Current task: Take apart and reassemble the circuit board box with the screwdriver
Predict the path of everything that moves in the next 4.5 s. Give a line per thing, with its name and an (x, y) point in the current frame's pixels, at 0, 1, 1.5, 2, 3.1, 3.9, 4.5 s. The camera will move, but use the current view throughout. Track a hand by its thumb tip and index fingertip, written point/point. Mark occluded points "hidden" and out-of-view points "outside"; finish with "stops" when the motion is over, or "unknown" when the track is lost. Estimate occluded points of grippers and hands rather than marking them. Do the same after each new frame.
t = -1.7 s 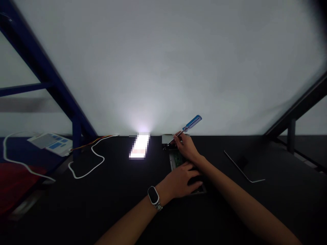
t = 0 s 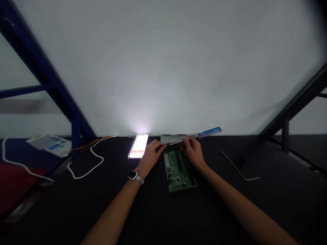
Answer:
blue-handled screwdriver: (197, 136) (197, 139) (196, 139) (196, 139) (192, 128) (176, 127) (175, 126)
left hand: (165, 146)/(166, 147) (167, 156)/(170, 152) (166, 155)/(171, 152) (166, 156)/(172, 152) (173, 146)/(176, 144) stops
right hand: (185, 138)/(182, 142) (184, 143)/(183, 147) (183, 144)/(182, 148) (182, 143)/(183, 150) (181, 137)/(181, 141) (171, 133)/(171, 135) (174, 137)/(170, 136)

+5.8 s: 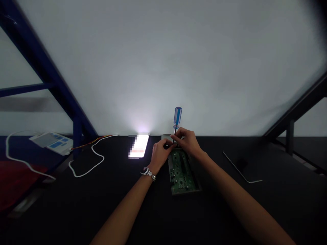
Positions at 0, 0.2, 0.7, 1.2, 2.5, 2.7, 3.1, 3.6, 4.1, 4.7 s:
blue-handled screwdriver: (176, 127) (176, 127) (176, 128) (176, 127) (178, 128) (179, 128) (180, 127) (183, 124) (183, 128) (196, 130)
left hand: (176, 144)/(173, 145) (175, 144)/(175, 145) (176, 145)/(174, 145) (177, 146)/(176, 142) (171, 149)/(174, 147) (170, 149)/(173, 149) (172, 150)/(173, 148) (202, 182)/(201, 175) (204, 185)/(201, 180) (183, 156)/(180, 158)
right hand: (173, 136)/(176, 139) (173, 136)/(172, 135) (172, 135)/(177, 138) (173, 136)/(173, 137) (176, 130)/(175, 128) (176, 131)/(177, 129) (176, 130)/(177, 128) (177, 128)/(174, 136) (177, 132)/(174, 139) (189, 131)/(183, 138)

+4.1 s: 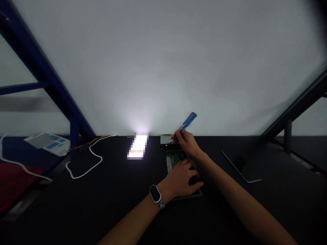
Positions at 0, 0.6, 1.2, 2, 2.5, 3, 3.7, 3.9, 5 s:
blue-handled screwdriver: (182, 128) (195, 131) (200, 137) (197, 136) (201, 133) (200, 131) (180, 127) stops
left hand: (204, 186)/(200, 180) (182, 157)/(179, 159) (172, 154)/(171, 154) (170, 156)/(173, 155) (175, 156)/(176, 151) (175, 149)/(178, 151) (176, 147)/(177, 147) stops
right hand: (176, 132)/(173, 139) (188, 132)/(183, 138) (194, 137)/(189, 142) (188, 139)/(184, 144) (192, 136)/(186, 143) (191, 134)/(188, 141) (173, 132)/(176, 140) (174, 131)/(176, 140) (175, 136)/(179, 138)

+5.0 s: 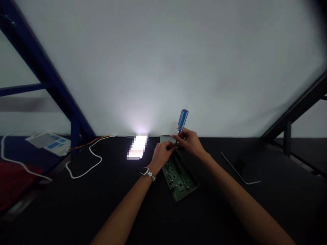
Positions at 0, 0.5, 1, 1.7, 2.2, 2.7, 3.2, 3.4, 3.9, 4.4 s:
blue-handled screwdriver: (180, 129) (180, 129) (180, 129) (178, 129) (180, 129) (179, 129) (179, 132) (185, 127) (210, 136) (208, 138)
left hand: (177, 147)/(177, 147) (178, 148)/(175, 146) (177, 149)/(178, 145) (176, 147)/(179, 146) (176, 147)/(178, 146) (167, 151)/(168, 153) (168, 153)/(170, 155) (166, 155)/(167, 158) (175, 163)/(176, 159) (175, 166)/(178, 164)
right hand: (174, 137)/(178, 139) (173, 137)/(180, 142) (176, 138)/(175, 138) (176, 139)/(175, 140) (177, 132)/(178, 132) (176, 132)/(181, 132) (174, 141)/(176, 142) (178, 135)/(177, 139) (203, 136)/(197, 141) (203, 137)/(197, 142)

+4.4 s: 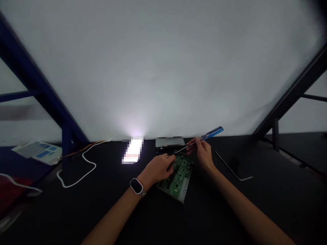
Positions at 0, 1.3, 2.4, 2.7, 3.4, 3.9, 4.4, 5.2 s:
blue-handled screwdriver: (202, 138) (187, 134) (191, 137) (182, 131) (169, 130) (169, 130) stops
left hand: (171, 167)/(174, 166) (173, 170)/(176, 171) (165, 157)/(167, 158) (166, 155)/(166, 155) (168, 148)/(169, 148) (168, 148)/(169, 149) (169, 148)/(166, 146) (168, 147)/(169, 146)
right hand: (197, 137)/(191, 143) (181, 134)/(178, 139) (182, 140)/(179, 145) (175, 134)/(173, 141) (164, 135)/(166, 141) (164, 138)/(163, 137) stops

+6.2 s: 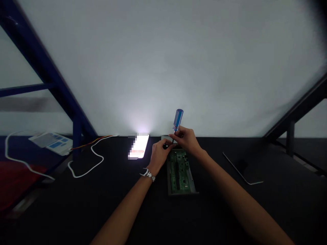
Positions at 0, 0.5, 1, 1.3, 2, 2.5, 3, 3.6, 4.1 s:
left hand: (175, 144)/(173, 145) (175, 146)/(175, 143) (174, 145)/(177, 143) (173, 145)/(177, 143) (174, 144)/(175, 144) (182, 168)/(177, 174) (183, 171)/(178, 178) (183, 174)/(177, 180) (184, 174)/(178, 181)
right hand: (170, 135)/(177, 138) (173, 137)/(176, 138) (172, 137)/(175, 140) (171, 137)/(171, 135) (171, 135)/(173, 133) (172, 130)/(175, 130) (173, 132)/(175, 131) (170, 126)/(168, 136) (173, 128)/(170, 137)

